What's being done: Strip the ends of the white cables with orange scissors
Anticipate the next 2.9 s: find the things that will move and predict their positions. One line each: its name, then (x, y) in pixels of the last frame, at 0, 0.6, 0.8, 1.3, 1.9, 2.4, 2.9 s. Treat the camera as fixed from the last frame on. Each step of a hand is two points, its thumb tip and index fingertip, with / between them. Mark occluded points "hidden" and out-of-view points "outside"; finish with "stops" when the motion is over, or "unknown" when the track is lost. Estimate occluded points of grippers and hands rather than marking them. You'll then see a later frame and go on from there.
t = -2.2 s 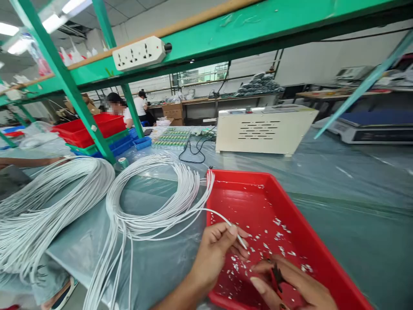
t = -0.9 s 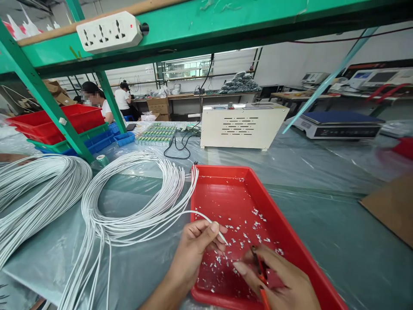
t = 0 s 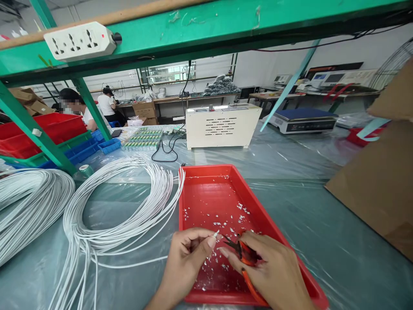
orange-handled scissors: (245, 257) (243, 255) (242, 254) (243, 256) (239, 257) (251, 257) (253, 267)
white cable: (158, 258) (160, 258) (160, 258) (160, 262) (158, 259) (164, 257) (179, 235)
left hand: (216, 237)/(221, 241) (220, 241)/(224, 246) (220, 243)/(223, 248) (216, 246)/(224, 246) (210, 245)/(220, 242) (218, 246)/(227, 242) (226, 240)/(239, 259)
right hand: (226, 245)/(252, 263) (224, 245)/(252, 263) (225, 246)/(252, 264) (223, 246)/(255, 266) (222, 247)/(251, 269) (225, 245)/(234, 251) (232, 247)/(230, 250)

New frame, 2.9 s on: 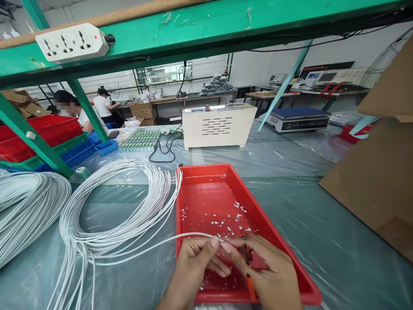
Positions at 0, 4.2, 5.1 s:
orange-handled scissors: (248, 265) (237, 272) (235, 273)
white cable: (176, 236) (168, 215) (170, 232)
left hand: (221, 239)/(235, 257) (203, 227)/(212, 230) (218, 241)/(217, 256)
right hand: (227, 246)/(226, 249) (216, 257)/(227, 271) (227, 263)/(221, 263)

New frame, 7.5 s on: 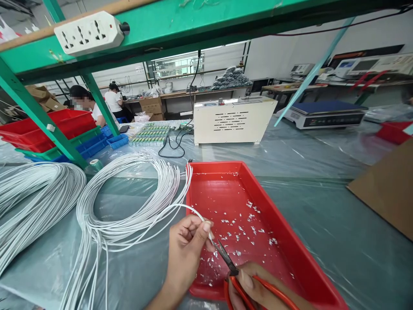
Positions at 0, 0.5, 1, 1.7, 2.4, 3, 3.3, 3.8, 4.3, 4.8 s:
orange-handled scissors: hidden hidden (236, 275) (264, 268) (260, 268) (266, 270) (261, 261) (258, 269) (253, 269) (252, 270)
white cable: (177, 205) (176, 206) (178, 208) (182, 235) (182, 247) (183, 237) (183, 236) (182, 245) (182, 251) (183, 254)
left hand: (209, 221)/(209, 237) (212, 222)/(211, 237) (210, 219)/(212, 231) (227, 242)/(232, 253) (232, 250)/(239, 256) (228, 235)/(229, 247) (226, 232)/(226, 243) (228, 239)/(228, 242) (231, 244)/(232, 249) (233, 244)/(235, 252)

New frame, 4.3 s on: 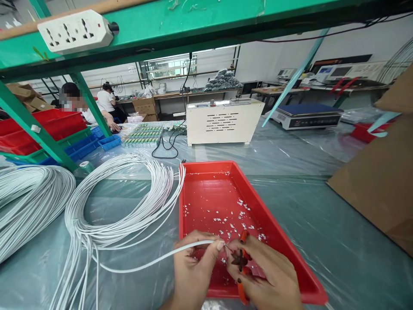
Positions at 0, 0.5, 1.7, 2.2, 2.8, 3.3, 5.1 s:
orange-handled scissors: (242, 264) (241, 266) (247, 252) (246, 258) (258, 250) (266, 250) hidden
white cable: (174, 251) (175, 254) (175, 241) (177, 240) (180, 243) (182, 245) (167, 208)
left hand: (221, 241)/(223, 246) (223, 241)/(225, 249) (213, 226)/(218, 239) (214, 228)/(220, 239) (222, 238)/(222, 231) (226, 242)/(224, 233) (198, 220)/(201, 212)
right hand: (235, 254)/(229, 252) (235, 258)/(231, 259) (239, 241)/(234, 237) (238, 247)/(230, 240) (238, 231)/(248, 246) (238, 234)/(236, 242) unknown

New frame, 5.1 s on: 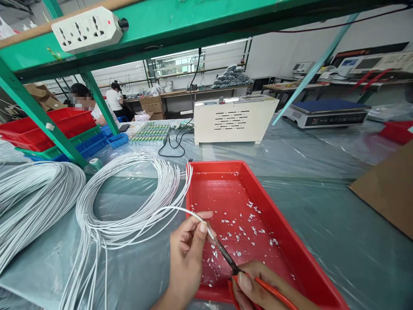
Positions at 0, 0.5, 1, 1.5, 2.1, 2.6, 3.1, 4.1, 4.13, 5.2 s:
white cable: (174, 208) (174, 209) (175, 206) (181, 229) (183, 247) (184, 249) (186, 239) (188, 231) (189, 231) (177, 206)
left hand: (206, 221)/(210, 213) (207, 223)/(212, 217) (204, 218)/(211, 221) (221, 238)/(225, 236) (227, 248)/(233, 245) (230, 251)/(238, 248) (228, 241)/(234, 240) (234, 243)/(236, 240) (235, 244)/(237, 241) (210, 224)/(211, 214)

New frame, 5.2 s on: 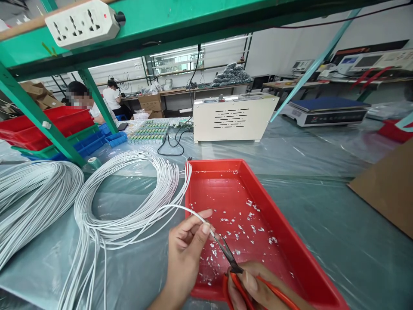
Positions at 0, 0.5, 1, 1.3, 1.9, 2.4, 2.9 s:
white cable: (176, 205) (175, 207) (175, 206) (178, 219) (181, 249) (183, 257) (182, 241)
left hand: (209, 224)/(210, 213) (211, 226)/(212, 215) (208, 221)/(210, 221) (217, 231)/(217, 231) (227, 249)/(233, 247) (230, 256)/(238, 254) (229, 241)/(229, 243)

